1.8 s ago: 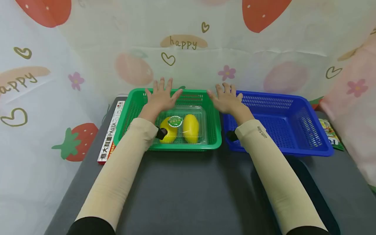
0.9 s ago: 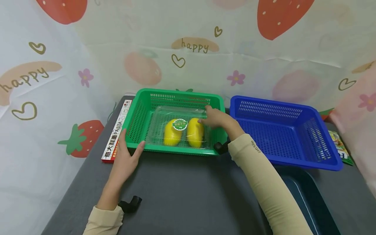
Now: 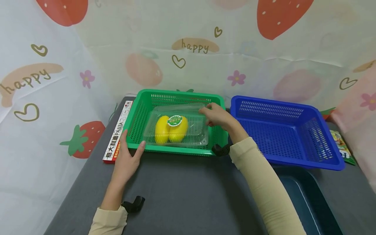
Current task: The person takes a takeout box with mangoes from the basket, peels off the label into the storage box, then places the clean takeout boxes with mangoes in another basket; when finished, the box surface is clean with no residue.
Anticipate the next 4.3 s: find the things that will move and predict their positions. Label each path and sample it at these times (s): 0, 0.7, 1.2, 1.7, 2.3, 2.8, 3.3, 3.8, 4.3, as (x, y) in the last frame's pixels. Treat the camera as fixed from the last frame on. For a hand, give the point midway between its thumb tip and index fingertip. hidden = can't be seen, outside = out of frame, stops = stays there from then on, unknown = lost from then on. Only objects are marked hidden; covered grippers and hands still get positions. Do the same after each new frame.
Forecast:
clear plastic takeout box with two mangoes: (176, 125) (195, 136) (216, 194) (208, 207) (200, 201) (199, 201) (202, 201) stops
round green and white label: (175, 121) (194, 130) (214, 191) (205, 204) (199, 198) (198, 198) (200, 198) (203, 195) (203, 195)
left hand: (137, 134) (137, 134) (137, 134) (137, 135) (137, 135) (170, 173) (179, 184) stops
right hand: (200, 108) (227, 112) (245, 159) (234, 176) (226, 173) (225, 172) (229, 176) (210, 189) (208, 188)

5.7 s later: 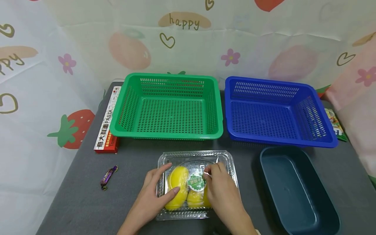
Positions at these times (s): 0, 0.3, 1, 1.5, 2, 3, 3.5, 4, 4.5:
round green and white label: (197, 181) (197, 182) (198, 181) (198, 182) (212, 179) (279, 186) (277, 187) stops
right hand: (202, 170) (203, 172) (204, 173) (203, 172) (220, 168) (277, 175) (271, 175) (288, 156) (312, 107)

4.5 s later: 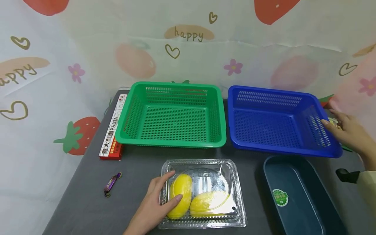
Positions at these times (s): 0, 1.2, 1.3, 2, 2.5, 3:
clear plastic takeout box with two mangoes: (202, 193) (202, 193) (202, 195) (236, 168) (262, 121) (276, 113)
left hand: (178, 178) (169, 169) (170, 169) (195, 135) (221, 98) (238, 94)

